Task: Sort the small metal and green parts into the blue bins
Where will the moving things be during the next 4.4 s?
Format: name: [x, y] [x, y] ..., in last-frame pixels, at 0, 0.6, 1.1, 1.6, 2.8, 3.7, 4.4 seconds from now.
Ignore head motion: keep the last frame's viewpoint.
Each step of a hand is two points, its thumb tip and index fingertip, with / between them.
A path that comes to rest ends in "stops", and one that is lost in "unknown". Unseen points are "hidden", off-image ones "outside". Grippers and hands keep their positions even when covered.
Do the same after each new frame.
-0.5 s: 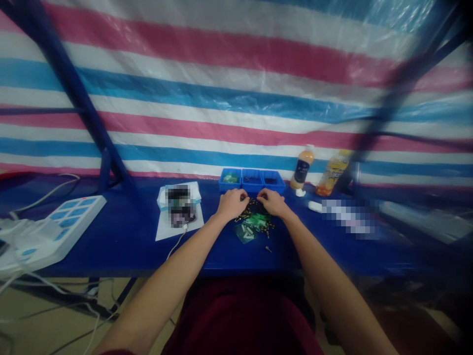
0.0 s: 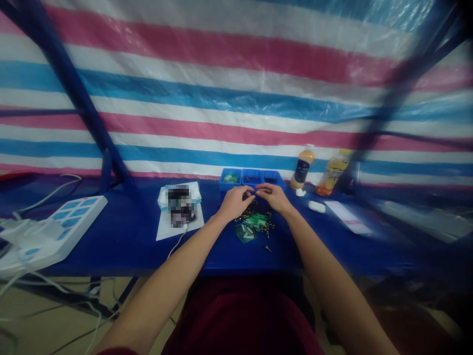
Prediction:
small dark metal part: [254, 195] [255, 193] [270, 190] hidden hidden hidden hidden
right hand: [256, 193]/[254, 189] [255, 188]/[257, 197] [269, 183]/[270, 189] [260, 202]/[262, 201] [267, 203]/[265, 203] [263, 197]/[264, 198] [262, 190]/[267, 202]

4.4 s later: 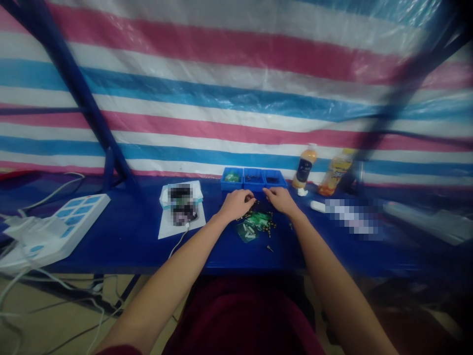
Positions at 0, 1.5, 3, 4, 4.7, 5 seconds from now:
right hand: [264, 189]/[269, 201] [275, 178]/[274, 179] [262, 193]/[258, 193] [269, 201]/[267, 198] [266, 186]/[263, 183] [267, 182]/[268, 188]

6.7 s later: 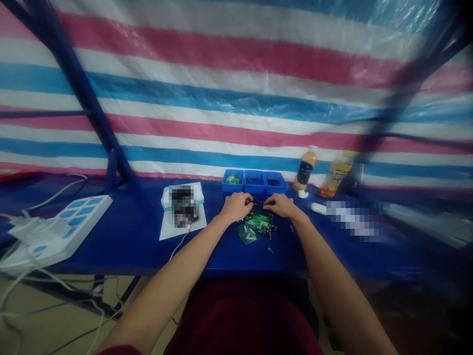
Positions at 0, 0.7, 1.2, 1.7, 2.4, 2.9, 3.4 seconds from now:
small dark metal part: hidden [252, 203] [252, 202] [258, 200] [255, 197] [256, 194] [257, 193]
left hand: [252, 204]/[253, 202] [253, 204]/[253, 202] [253, 204]/[253, 202] [258, 202]/[257, 200] [258, 200]/[255, 199] [255, 195]/[256, 198] [255, 192]/[254, 200]
right hand: [264, 207]/[263, 206] [266, 208]/[264, 208] [266, 203]/[260, 202] [265, 194]/[258, 192] [256, 195]/[252, 194] [257, 192]/[259, 194] [257, 189]/[261, 199]

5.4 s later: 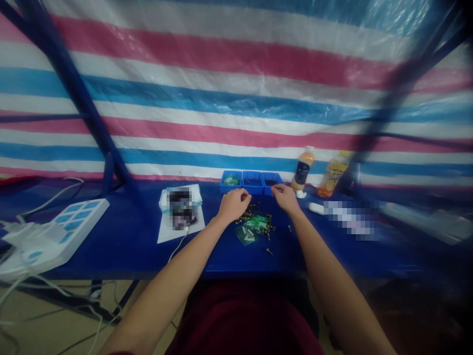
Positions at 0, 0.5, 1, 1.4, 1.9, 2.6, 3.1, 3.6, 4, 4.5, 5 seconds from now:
right hand: [271, 189]/[270, 190] [273, 206]/[270, 206] [262, 195]/[259, 193] [255, 193]/[257, 200] [254, 196]/[255, 198] [257, 189]/[259, 199] [257, 192]/[258, 192] [266, 187]/[269, 194] [271, 183]/[270, 185] [258, 204]/[259, 203] [260, 207]/[262, 207]

